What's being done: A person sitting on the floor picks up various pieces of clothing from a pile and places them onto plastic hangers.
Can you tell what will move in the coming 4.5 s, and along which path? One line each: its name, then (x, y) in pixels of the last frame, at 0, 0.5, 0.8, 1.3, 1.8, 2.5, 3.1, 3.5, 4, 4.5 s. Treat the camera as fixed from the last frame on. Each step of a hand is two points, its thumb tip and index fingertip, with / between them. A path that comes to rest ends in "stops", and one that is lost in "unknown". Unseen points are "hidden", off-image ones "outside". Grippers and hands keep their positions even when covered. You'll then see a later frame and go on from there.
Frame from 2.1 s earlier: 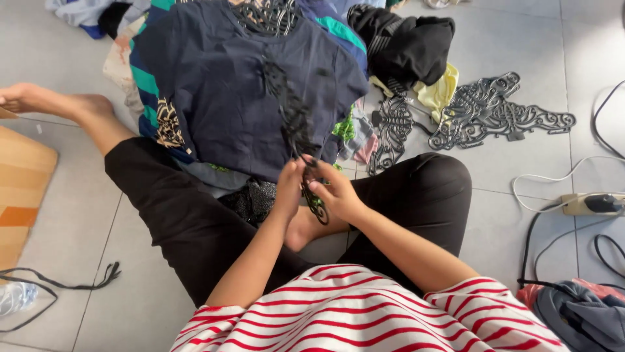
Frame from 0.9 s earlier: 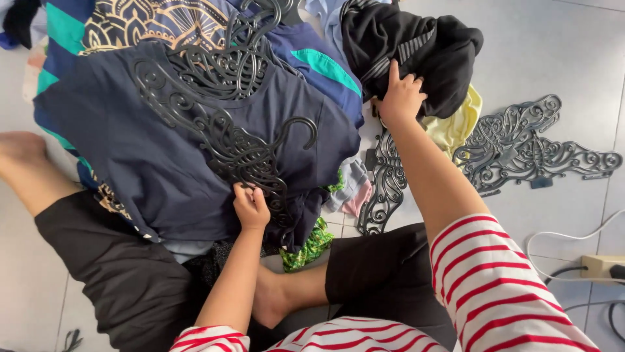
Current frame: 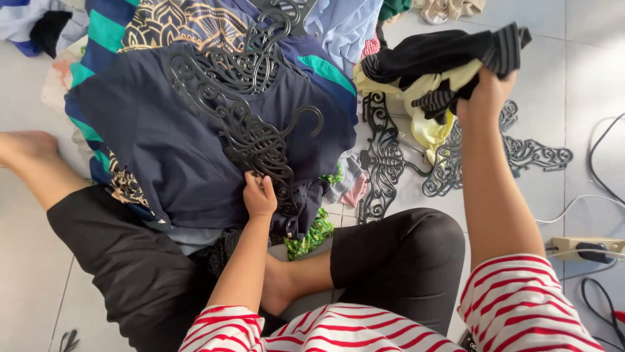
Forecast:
ornate black plastic hanger: (244, 129) (251, 132) (242, 135) (122, 206) (181, 201) (282, 200) (305, 184) (385, 139) (385, 154) (384, 161)
black shirt with striped collar: (444, 61) (472, 33) (424, 99) (417, 137) (272, 256) (272, 256) (272, 256) (272, 256) (280, 216) (271, 208)
pale yellow garment: (428, 106) (415, 106) (376, 139) stops
left hand: (265, 176)/(260, 175) (270, 173)/(261, 170) (255, 182)/(253, 176) (168, 225)/(173, 225) (216, 226)/(217, 226) (275, 228)/(286, 231) (315, 252)/(314, 233) (251, 226)/(248, 220) (254, 220)/(220, 203) (194, 212)/(204, 205)
right hand: (499, 47)/(519, 39) outside (470, 44)/(480, 30) (393, 117)/(382, 95) (377, 167)/(376, 161) (343, 204)/(351, 208) (344, 202)/(343, 200) (394, 162)/(393, 162) (358, 184)/(364, 173) (334, 208)/(343, 194)

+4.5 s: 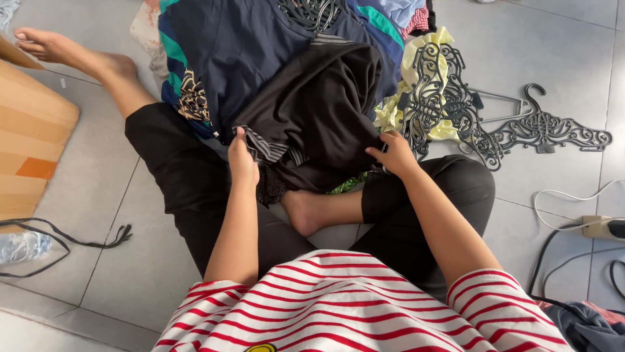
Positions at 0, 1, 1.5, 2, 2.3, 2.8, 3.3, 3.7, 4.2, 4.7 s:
black shirt with striped collar: (317, 115) (305, 120) (335, 150) (335, 150) (344, 152) (338, 156) (335, 161) (328, 162) (330, 164) (340, 163)
left hand: (242, 128)/(250, 127) (232, 129)/(226, 118) (346, 189)/(350, 165) (301, 162)/(286, 144) (288, 149)/(285, 147) (251, 133)/(262, 147) (303, 138)/(294, 119) (301, 139)/(289, 125) (294, 137)/(285, 136) (285, 148)/(285, 148)
right hand: (368, 149)/(378, 139) (374, 135)/(377, 136) (397, 122)/(386, 125) (343, 175)/(344, 139) (395, 130)/(393, 124) (434, 112)/(414, 114) (377, 134)/(382, 122) (357, 150)/(360, 136) (372, 134)/(380, 133) (398, 125)/(400, 129)

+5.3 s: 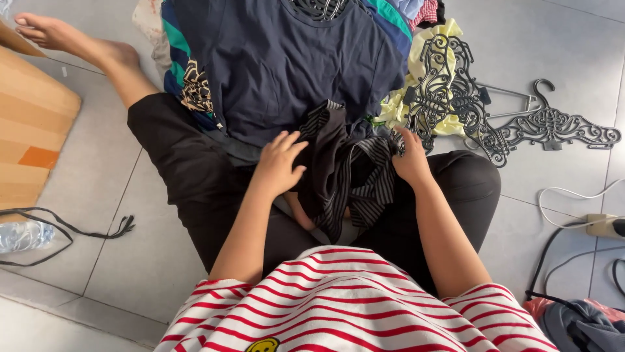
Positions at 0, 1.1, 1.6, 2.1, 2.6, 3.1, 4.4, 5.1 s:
ornate black plastic hanger: (435, 94) (435, 94) (435, 94) (435, 94) (435, 94) (442, 89) (455, 80) (400, 97)
black shirt with striped collar: (344, 171) (351, 247) (351, 32) (331, 161) (312, 146) (309, 138) (314, 138) (306, 138)
left hand: (301, 170)/(305, 144) (32, 281)/(46, 269) outside (89, 193)/(125, 175) (251, 97)/(246, 84) (292, 138)/(294, 129) (307, 140)/(307, 126) (342, 151)/(347, 135)
right hand: (397, 156)/(395, 128) (608, 165)/(610, 139) unknown

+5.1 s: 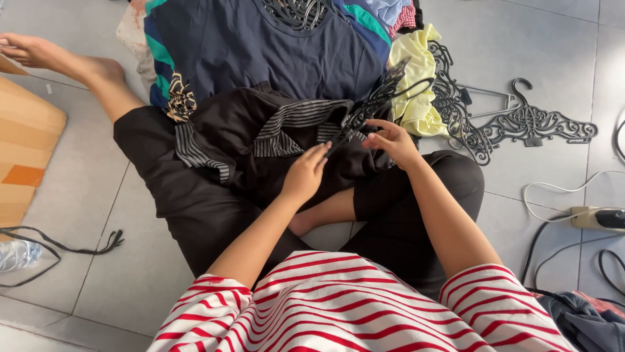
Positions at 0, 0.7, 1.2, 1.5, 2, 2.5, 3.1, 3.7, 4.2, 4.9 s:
ornate black plastic hanger: (371, 108) (326, 125) (374, 100) (358, 117) (351, 121) (332, 120) (333, 118) (325, 113) (339, 132) (324, 132)
black shirt with striped collar: (278, 147) (278, 147) (286, 150) (289, 153) (287, 150) (276, 147) (305, 151) (307, 152) (309, 156) (312, 156)
left hand: (325, 160)/(330, 144) (261, 137)/(266, 135) (276, 143)/(271, 139) (280, 128)/(260, 116) (277, 129)/(275, 119) (337, 136)/(332, 121) (310, 136)/(303, 115) (290, 131)/(285, 125) (296, 136)/(293, 131) (264, 142)/(266, 134)
right hand: (369, 135)/(369, 124) (382, 130)/(398, 124) (420, 118)/(434, 122) (415, 124)/(433, 126) (407, 126)/(423, 131) (373, 130)/(390, 133) (369, 132)/(385, 133) (353, 145)/(365, 139) (376, 131)/(374, 131) (380, 135)/(379, 125)

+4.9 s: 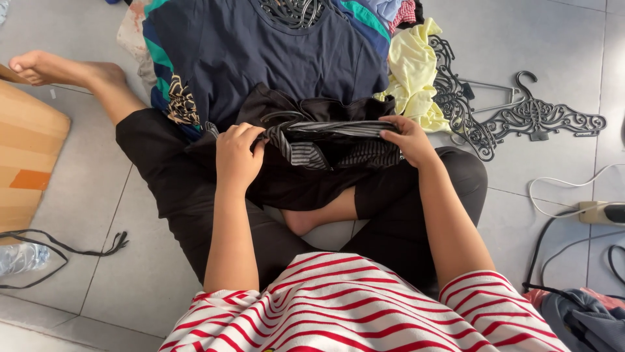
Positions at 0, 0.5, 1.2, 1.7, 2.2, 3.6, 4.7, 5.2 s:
ornate black plastic hanger: (322, 132) (320, 126) (314, 126) (321, 129) (321, 138) (329, 164) (327, 130) (323, 122)
left hand: (264, 142)/(267, 133) (292, 143)/(294, 134) (277, 138)/(275, 123) (290, 140)/(286, 135) (292, 141)/(286, 140) (276, 132)/(275, 137) (268, 130)/(273, 127) (272, 132)/(268, 129)
right hand: (381, 132)/(380, 121) (339, 129)/(345, 120) (371, 140)/(372, 133) (374, 144)/(374, 139) (357, 139)/(361, 133) (375, 138)/(370, 142) (381, 130)/(381, 135) (374, 137)/(381, 128)

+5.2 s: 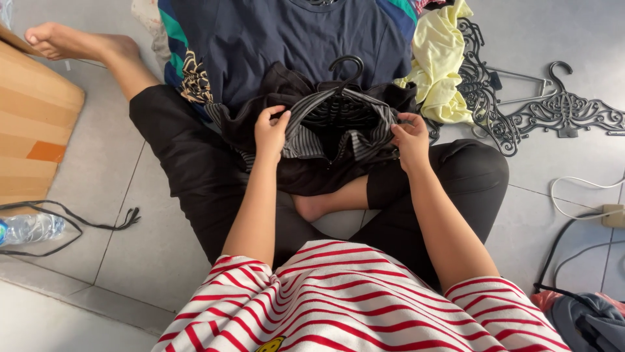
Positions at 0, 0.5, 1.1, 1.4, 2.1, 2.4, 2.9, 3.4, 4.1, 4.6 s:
ornate black plastic hanger: (340, 106) (341, 113) (342, 118) (341, 117) (343, 123) (341, 117) (347, 114) (347, 117) (342, 129) (341, 137)
left hand: (287, 112)/(284, 110) (317, 99)/(313, 104) (311, 93)/(314, 99) (316, 100)/(317, 101) (321, 127)/(320, 117) (304, 103)/(305, 101) (353, 133)/(347, 124) (358, 157)/(357, 139) (342, 173)/(344, 165) (342, 185)/(340, 182)
right hand: (391, 125)/(399, 116) (400, 119)/(394, 116) (375, 136)/(375, 132) (386, 127)/(388, 126) (393, 123)/(394, 120) (394, 123)/(392, 118) (394, 122)/(393, 116) (408, 113)/(407, 109) (389, 119)/(386, 126) (388, 122)/(388, 125)

